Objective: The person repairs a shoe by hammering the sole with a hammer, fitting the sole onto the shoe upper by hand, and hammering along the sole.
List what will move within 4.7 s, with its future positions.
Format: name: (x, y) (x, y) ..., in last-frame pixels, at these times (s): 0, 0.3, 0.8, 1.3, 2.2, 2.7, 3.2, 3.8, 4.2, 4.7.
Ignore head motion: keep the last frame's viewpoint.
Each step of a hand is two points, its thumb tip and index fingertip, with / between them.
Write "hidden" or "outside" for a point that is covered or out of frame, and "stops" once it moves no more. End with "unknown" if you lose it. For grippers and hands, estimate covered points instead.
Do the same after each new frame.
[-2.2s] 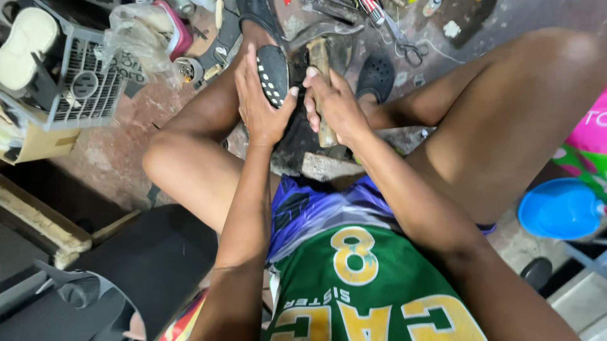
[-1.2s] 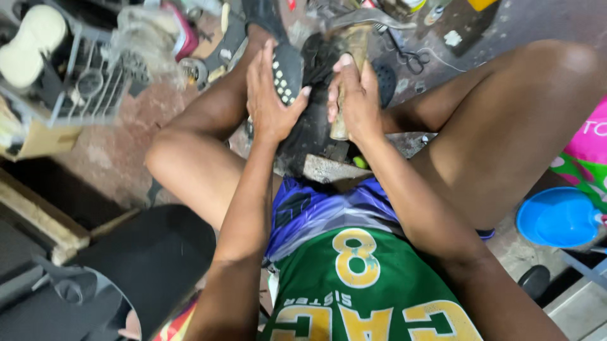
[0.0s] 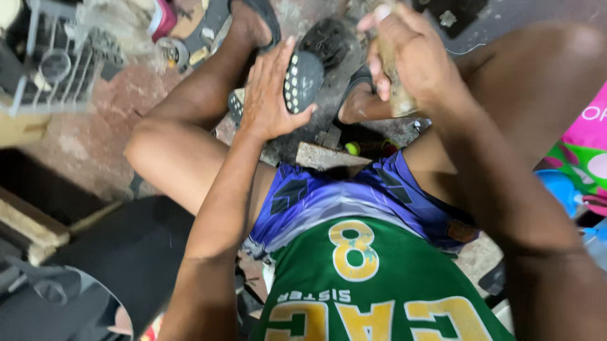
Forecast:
wooden-handled cobbler hammer: (391, 47) (371, 40) (375, 46) (391, 41) (358, 61) (395, 32) (422, 62) (447, 33) (399, 32) outside
black sneaker with white-dotted sole: (292, 85) (293, 85) (297, 82) (300, 73) (295, 58) (300, 49) (325, 15) (315, 7) (321, 7) (327, 14)
left hand: (312, 107)/(288, 35) (313, 109)/(291, 38) (316, 104)/(292, 28) (317, 95)/(296, 16) (319, 80)/outside (326, 72)/outside (320, 75)/(279, 13) (312, 68)/(271, 23) (318, 68)/(276, 18) (326, 80)/(268, 29)
right hand: (369, 34)/(356, 45) (362, 54)/(349, 63) (366, 46)/(351, 68) (375, 34)/(359, 56) (358, 67)/(346, 69) (398, 38)/(374, 42) (396, 67)/(405, 46) (410, 71)/(427, 46) (382, 49)/(398, 28) outside

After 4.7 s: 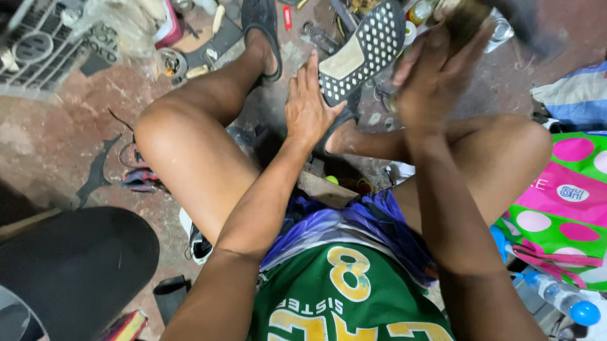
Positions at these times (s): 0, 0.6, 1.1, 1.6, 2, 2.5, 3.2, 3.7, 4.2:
wooden-handled cobbler hammer: (467, 21) (397, 14) (360, 63) (422, 74) (506, 161) (477, 187) outside (468, 196) (477, 156)
black sneaker with white-dotted sole: (360, 53) (352, 61) (358, 50) (356, 57) (346, 57) (398, 58) (491, 58) (404, 153) (397, 171)
left hand: (342, 106)/(310, 51) (343, 108)/(308, 60) (343, 101)/(307, 59) (342, 105)/(301, 65) (301, 80)/(311, 75) (405, 55)/(357, 19) outside (425, 72)/(437, 69) (424, 96)/(438, 84)
right hand: (431, 46)/(433, 40) (377, 55)/(387, 40) (349, 76)/(359, 58) (405, 100)/(399, 98) (479, 166)/(465, 160) (439, 189)/(456, 183) (603, 215)/outside (403, 217)/(442, 202) (421, 173)/(456, 164)

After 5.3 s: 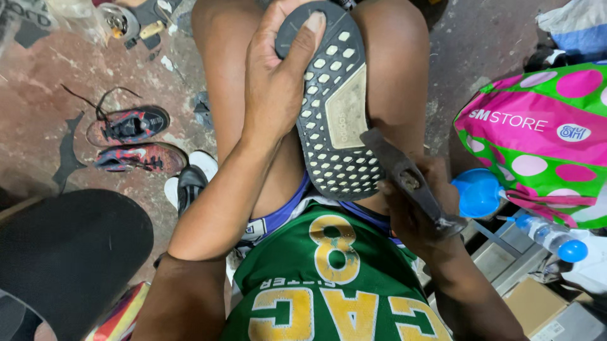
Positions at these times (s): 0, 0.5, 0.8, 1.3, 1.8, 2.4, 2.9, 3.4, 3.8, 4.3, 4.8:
wooden-handled cobbler hammer: (410, 185) (410, 147) (427, 116) (574, 98) (415, 97) (406, 48) (538, 52) (408, 123) (403, 108) (430, 72) (427, 73)
black sneaker with white-dotted sole: (332, 106) (333, 105) (333, 111) (284, 134) (254, 116) (293, 93) (337, 85) (322, 119) (322, 133) (310, 136) (293, 121)
left hand: (315, 19)/(321, 17) (318, 28)/(320, 15) (317, 34)/(321, 21) (268, 62)/(276, 47) (232, 27)/(237, 20) outside (341, 4)/outside (311, 36)/(329, 30) (301, 44)/(328, 46) (261, 45)/(311, 49) (236, 54)/(273, 42)
right hand: (385, 179)/(410, 162) (386, 139)/(390, 130) (395, 114)/(402, 106) (524, 99)/(526, 79) (405, 81)/(409, 79) (392, 48)/(392, 51) (486, 75)/(483, 69) (385, 150)/(398, 127) (380, 138)/(400, 110) (404, 122)/(404, 96) (380, 111)/(374, 107)

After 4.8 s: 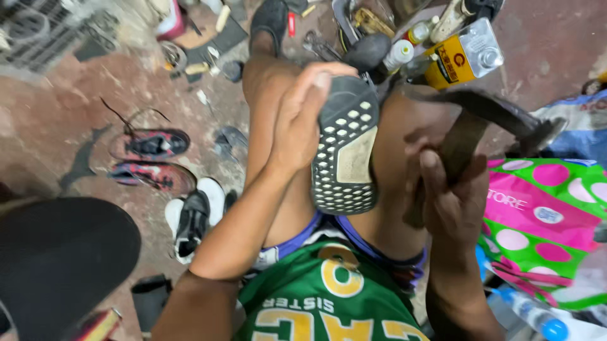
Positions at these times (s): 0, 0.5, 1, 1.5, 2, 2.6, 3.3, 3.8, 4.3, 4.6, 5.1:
wooden-handled cobbler hammer: (469, 128) (424, 139) (494, 154) (489, 168) (473, 225) (453, 189) (452, 155) (414, 148) (440, 224) (442, 203) (401, 144)
black sneaker with white-dotted sole: (345, 147) (348, 153) (355, 186) (401, 181) (367, 153) (336, 153) (323, 165) (289, 161) (328, 123) (329, 128) (319, 133)
left hand: (323, 85)/(349, 83) (308, 100)/(345, 78) (417, 138)/(428, 131) (426, 230)/(412, 138) (403, 183)/(434, 106) (372, 179)/(412, 115) (358, 235)/(347, 207) (346, 200)/(339, 174) (360, 158)/(359, 142) (360, 166)/(357, 146) (356, 175)/(353, 155)
right hand: (427, 150)/(420, 147) (388, 164)/(399, 134) (429, 173)/(450, 138) (437, 177)/(453, 168) (447, 222)/(444, 218) (429, 196)/(444, 177) (418, 170)/(420, 152) (376, 172)/(393, 143) (419, 223)/(417, 228) (420, 208)/(420, 205) (380, 157)/(385, 141)

